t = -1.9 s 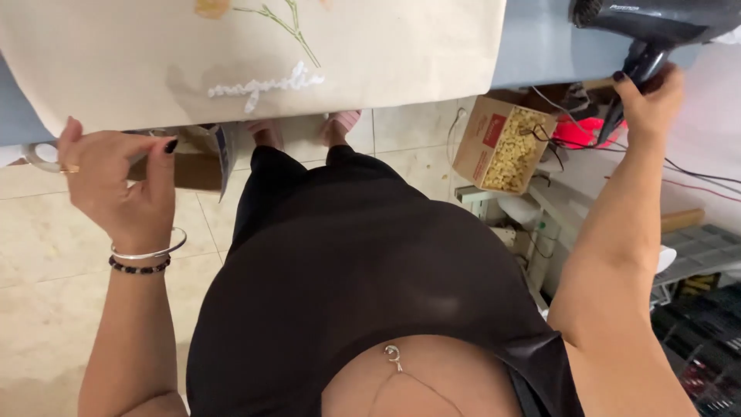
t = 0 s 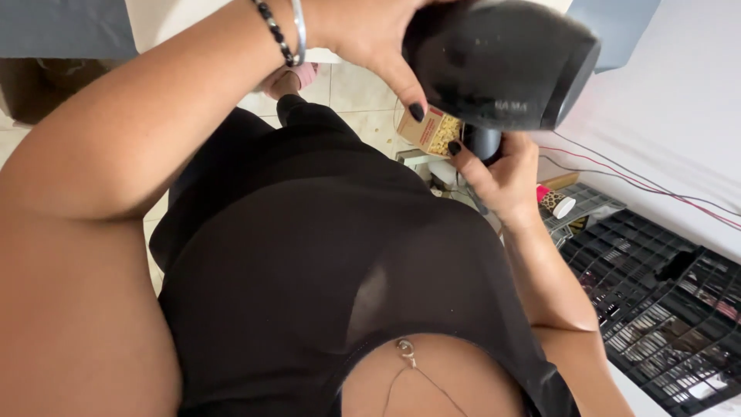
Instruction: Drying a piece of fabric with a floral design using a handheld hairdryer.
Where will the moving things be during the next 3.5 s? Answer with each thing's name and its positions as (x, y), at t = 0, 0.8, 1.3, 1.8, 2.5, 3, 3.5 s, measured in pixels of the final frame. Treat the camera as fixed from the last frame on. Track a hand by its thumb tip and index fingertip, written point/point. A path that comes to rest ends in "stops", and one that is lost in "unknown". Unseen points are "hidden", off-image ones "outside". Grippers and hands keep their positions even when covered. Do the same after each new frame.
black hairdryer: (496, 72) (460, 62) (455, 63) (463, 58) (457, 54) stops
left hand: (427, 108)/(461, 10) (325, 58)/(355, 2) unknown
right hand: (460, 147)/(476, 136) (456, 134)/(501, 147) (459, 135)/(501, 150) (462, 126)/(509, 142) (462, 116)/(511, 124) (458, 118)/(505, 128) (457, 118)/(504, 129)

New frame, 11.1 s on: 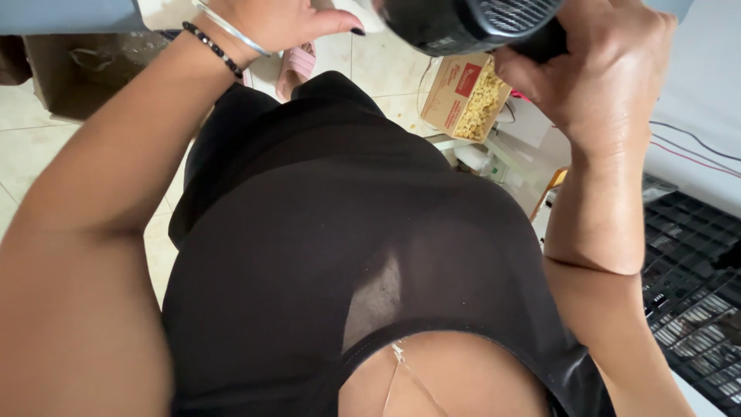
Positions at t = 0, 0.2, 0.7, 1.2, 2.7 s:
black hairdryer: (475, 21) (542, 2) (515, 9) outside hidden
left hand: (359, 20)/(297, 17) (324, 21)/(278, 29) (316, 59)/(319, 37) (332, 4)/(354, 2) unknown
right hand: (521, 50)/(574, 53) (535, 25)/(598, 39) (515, 45)/(573, 55) (517, 42)/(581, 52) unknown

